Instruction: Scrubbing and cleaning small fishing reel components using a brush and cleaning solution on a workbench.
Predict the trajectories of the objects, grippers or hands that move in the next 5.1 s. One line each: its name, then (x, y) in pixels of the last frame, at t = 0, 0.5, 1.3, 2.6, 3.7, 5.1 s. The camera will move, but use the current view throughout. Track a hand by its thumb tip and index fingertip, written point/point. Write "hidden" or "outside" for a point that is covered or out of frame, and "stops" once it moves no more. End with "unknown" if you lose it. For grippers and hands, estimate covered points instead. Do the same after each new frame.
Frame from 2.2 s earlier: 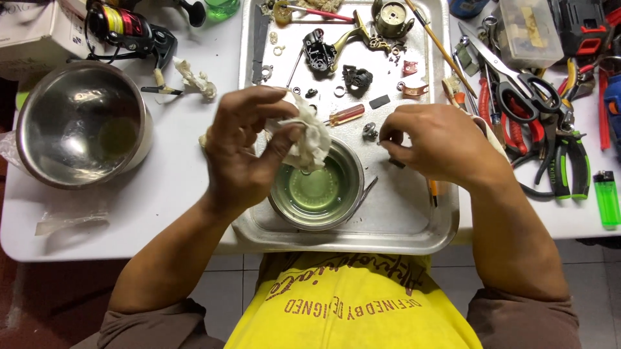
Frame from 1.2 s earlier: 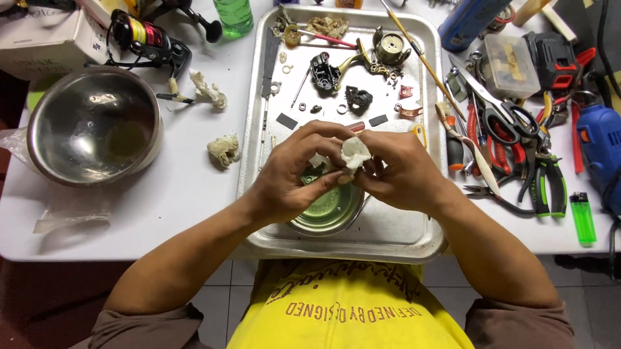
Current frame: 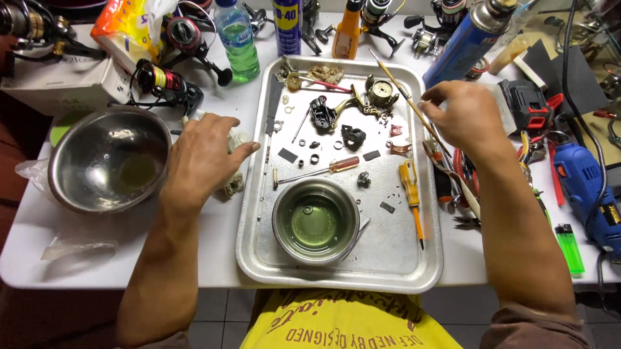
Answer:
crumpled white tissue: (233, 141) (217, 141) stops
long wooden paintbrush: (406, 97) (416, 82) (441, 125) (399, 157) (403, 158) (407, 166)
left hand: (257, 145)/(235, 121) (263, 135)/(253, 117) (331, 209)/(331, 172) (297, 224)/(303, 211) (303, 237)/(311, 223) (314, 238)/(315, 224)
right hand: (417, 103)/(424, 99) (417, 104)/(421, 85) (407, 164)/(388, 174) (344, 197)/(340, 193) (349, 200)/(348, 198) (341, 212)/(340, 205)

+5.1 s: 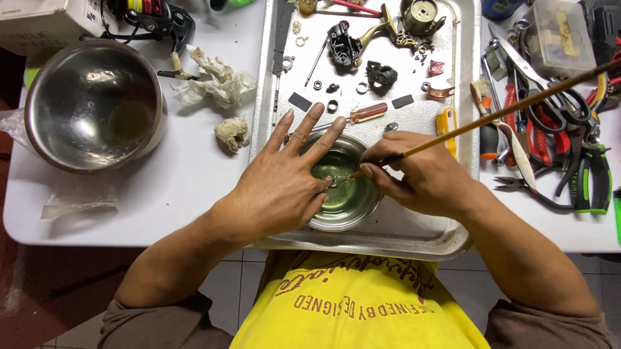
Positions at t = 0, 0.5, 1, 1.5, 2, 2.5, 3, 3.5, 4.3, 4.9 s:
long wooden paintbrush: (481, 121) (484, 129) (482, 128) (481, 139) (481, 153) (482, 146) (481, 150) (481, 147) (481, 160) (479, 162)
left hand: (332, 200)/(333, 183) (331, 198)/(334, 184) (330, 201)/(330, 183) (332, 204)/(338, 176) (350, 225)/(333, 181) (350, 227)/(334, 184) (350, 228)/(332, 183) (348, 231)/(335, 181) (343, 243)/(334, 180) (343, 264)/(332, 180)
right hand: (366, 172)/(364, 163) (365, 168)/(364, 161) (364, 170)/(364, 165) (366, 174)/(368, 168) (364, 180)/(362, 168) (365, 181)/(363, 171) (364, 181)/(363, 170) (365, 183)/(364, 172) (360, 185)/(359, 173) (360, 190)/(360, 177)

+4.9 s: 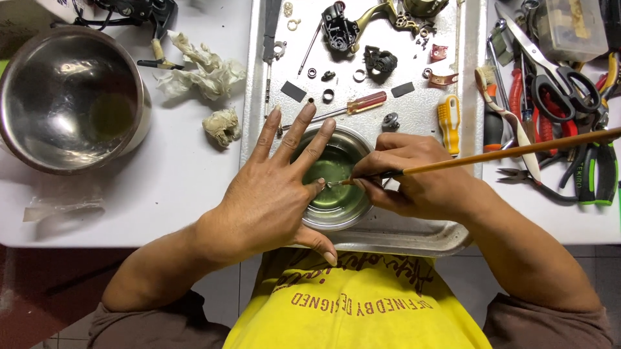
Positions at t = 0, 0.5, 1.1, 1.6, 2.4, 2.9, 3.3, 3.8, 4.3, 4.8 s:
long wooden paintbrush: (483, 157) (483, 159) (483, 156) (483, 146) (484, 146) (482, 137) (483, 146) (484, 144) (483, 141) (484, 137)

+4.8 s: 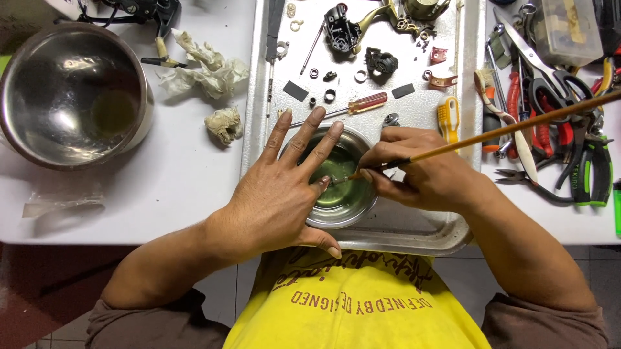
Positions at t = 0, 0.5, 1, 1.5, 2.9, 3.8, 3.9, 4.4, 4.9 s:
long wooden paintbrush: (483, 137) (483, 146) (486, 142) (485, 143) (486, 140) (485, 144) (484, 145) (485, 148) (484, 161)
left hand: (343, 256)/(326, 179) (342, 254)/(330, 175) (344, 254)/(329, 175) (343, 255)/(329, 175) (344, 256)/(328, 177) (339, 242)/(318, 177) (338, 253)/(327, 173) (342, 255)/(329, 173) (344, 255)/(330, 175)

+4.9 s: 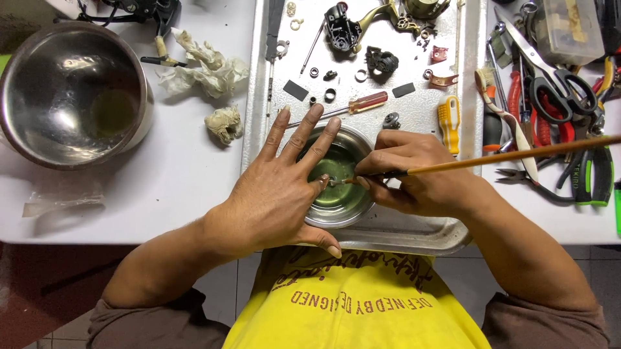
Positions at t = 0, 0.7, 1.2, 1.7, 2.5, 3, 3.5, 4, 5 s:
long wooden paintbrush: (485, 160) (487, 151) (488, 141) (489, 143) (487, 160) (487, 141) (486, 163) (486, 154) (484, 174)
left hand: (344, 254)/(330, 174) (343, 252)/(324, 176) (346, 249)/(348, 164) (345, 255)/(345, 167) (343, 249)/(342, 165) (341, 250)/(347, 163) (342, 255)/(337, 162) stops
right hand: (358, 183)/(361, 174) (365, 174)/(368, 166) (369, 168)/(370, 161) (369, 167)/(370, 160) (367, 177)/(368, 169) (368, 178)/(362, 167) (366, 177)/(359, 166) (357, 172)/(363, 163) (358, 177)/(352, 168)

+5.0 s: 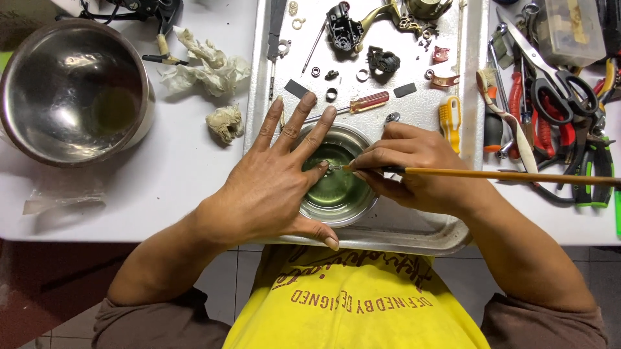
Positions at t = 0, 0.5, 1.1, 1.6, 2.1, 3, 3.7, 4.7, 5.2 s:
long wooden paintbrush: (485, 174) (487, 181) (487, 153) (486, 145) (487, 158) (485, 165) (484, 182) (484, 155) (486, 150)
left hand: (341, 248)/(334, 160) (339, 245)/(336, 160) (340, 246)/(335, 160) (338, 244)/(335, 165) (337, 244)/(328, 158) (335, 240)/(322, 161) (335, 233)/(332, 160) (335, 244)/(329, 169) (341, 253)/(327, 170)
right hand: (359, 177)/(353, 168) (358, 178)/(351, 168) (360, 176)/(354, 165) (368, 174)/(355, 165) (356, 171)/(356, 160) (358, 175)/(348, 167) (364, 181)/(348, 175) (370, 190)/(355, 174) (369, 182)/(358, 170)

